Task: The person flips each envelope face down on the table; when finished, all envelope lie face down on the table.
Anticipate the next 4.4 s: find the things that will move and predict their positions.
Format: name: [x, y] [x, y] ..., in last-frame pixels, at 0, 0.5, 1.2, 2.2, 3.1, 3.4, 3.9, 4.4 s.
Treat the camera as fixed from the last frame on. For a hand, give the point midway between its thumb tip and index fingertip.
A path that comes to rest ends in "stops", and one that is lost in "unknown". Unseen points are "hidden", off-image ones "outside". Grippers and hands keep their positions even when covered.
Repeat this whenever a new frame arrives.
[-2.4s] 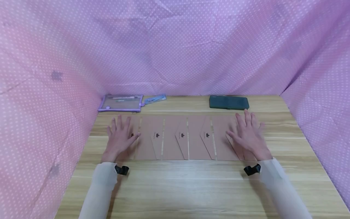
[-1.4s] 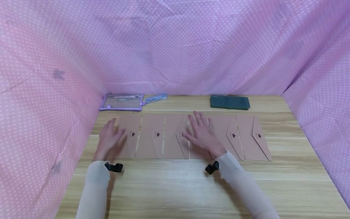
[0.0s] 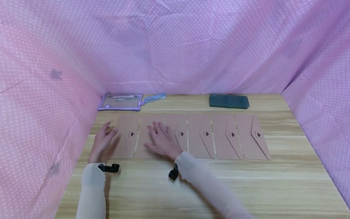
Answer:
left hand: [109, 125] [108, 126] [106, 129] [104, 132] [103, 130] [100, 129] [103, 129] [109, 132]
right hand: [144, 136] [137, 138] [128, 144] [127, 148] [125, 149] [118, 147] [119, 135] [120, 133]

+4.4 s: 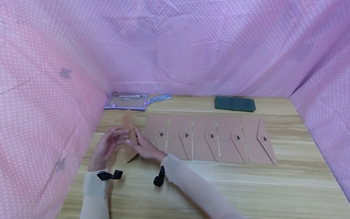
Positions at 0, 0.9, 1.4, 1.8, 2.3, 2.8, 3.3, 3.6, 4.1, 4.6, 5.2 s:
left hand: [116, 130] [113, 142] [120, 148] [116, 146] [115, 145] [115, 146] [115, 144] [113, 144] [113, 145] [111, 145] [109, 138]
right hand: [126, 132] [132, 136] [133, 136] [136, 139] [135, 146] [134, 149] [134, 148] [133, 147] [134, 147] [142, 150] [163, 138]

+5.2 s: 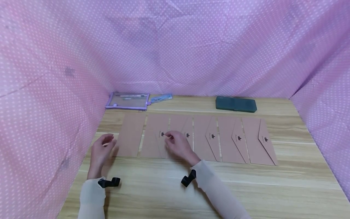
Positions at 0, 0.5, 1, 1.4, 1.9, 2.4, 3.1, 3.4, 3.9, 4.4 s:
left hand: [111, 138] [127, 129] [131, 130] [133, 130] [128, 129] [129, 130] [127, 128] [129, 127] [137, 129] [145, 132]
right hand: [164, 138] [162, 141] [160, 144] [160, 146] [161, 146] [160, 146] [152, 140] [152, 135] [154, 133] [159, 132]

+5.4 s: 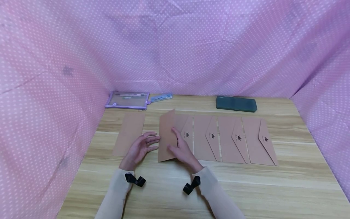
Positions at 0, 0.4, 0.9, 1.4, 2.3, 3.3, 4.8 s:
brown paper envelope: [167, 136] [169, 136] [170, 133] [167, 131] [157, 130] [154, 133] [155, 135]
left hand: [150, 135] [151, 137] [153, 142] [154, 147] [143, 146] [138, 146] [134, 140]
right hand: [168, 137] [173, 138] [175, 135] [171, 134] [164, 143] [161, 142] [172, 143]

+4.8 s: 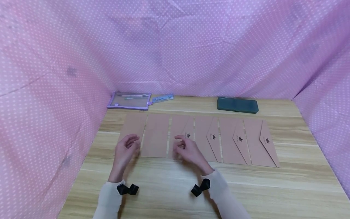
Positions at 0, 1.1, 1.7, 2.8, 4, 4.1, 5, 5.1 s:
left hand: [135, 140] [158, 134] [163, 134] [159, 132] [161, 130] [162, 130] [170, 133] [171, 134]
right hand: [173, 144] [190, 140] [189, 145] [188, 147] [179, 137] [180, 136] [184, 136] [183, 137]

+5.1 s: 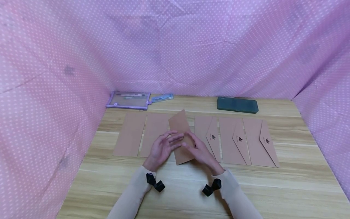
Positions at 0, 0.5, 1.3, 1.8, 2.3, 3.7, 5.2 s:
left hand: [171, 134] [170, 138] [174, 149] [173, 147] [171, 146] [169, 146] [159, 143]
right hand: [183, 137] [187, 137] [188, 136] [189, 139] [192, 144] [190, 146] [191, 148]

